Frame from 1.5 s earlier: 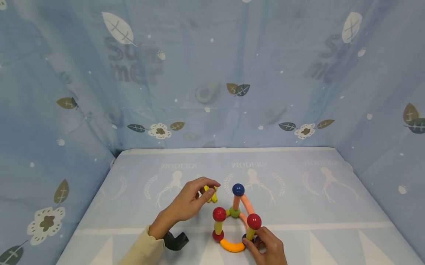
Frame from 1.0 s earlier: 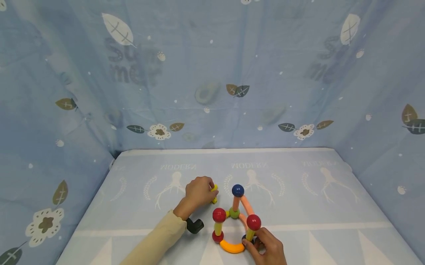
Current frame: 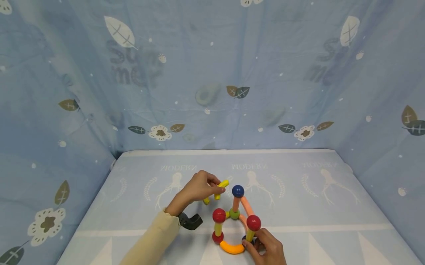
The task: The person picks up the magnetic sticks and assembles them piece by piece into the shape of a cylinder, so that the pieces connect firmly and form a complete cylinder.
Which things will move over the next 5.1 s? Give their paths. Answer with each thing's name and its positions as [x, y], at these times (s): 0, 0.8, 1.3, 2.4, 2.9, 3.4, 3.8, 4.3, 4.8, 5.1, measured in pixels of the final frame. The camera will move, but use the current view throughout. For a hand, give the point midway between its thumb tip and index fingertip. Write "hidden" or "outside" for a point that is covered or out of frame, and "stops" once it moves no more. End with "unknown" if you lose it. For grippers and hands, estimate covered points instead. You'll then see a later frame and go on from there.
yellow curved magnetic stick: [220, 187] [222, 195] stops
yellow curved magnetic stick: [206, 199] [206, 199] [206, 199] [208, 211] [241, 236] [239, 233] [238, 233] [236, 233] [247, 239] [247, 239]
left hand: [221, 191] [223, 199] [211, 186] [203, 215] [229, 234] [228, 235] [226, 235] [225, 237] [230, 238] [244, 243]

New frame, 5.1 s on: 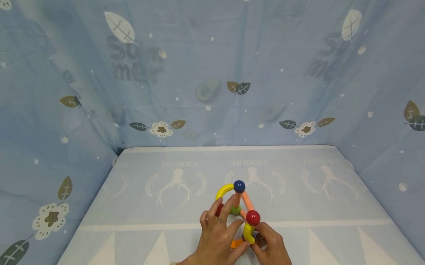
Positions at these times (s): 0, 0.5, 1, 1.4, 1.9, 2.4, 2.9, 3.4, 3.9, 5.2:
yellow curved magnetic stick: [248, 233] [244, 230] [237, 224] stops
left hand: [245, 237] [241, 233] [235, 228] [222, 191] [243, 187] [213, 187] [235, 204] stops
right hand: [246, 235] [245, 233] [244, 235] [256, 225] [247, 201] [246, 204] [245, 204] [249, 202] [253, 199] [251, 201]

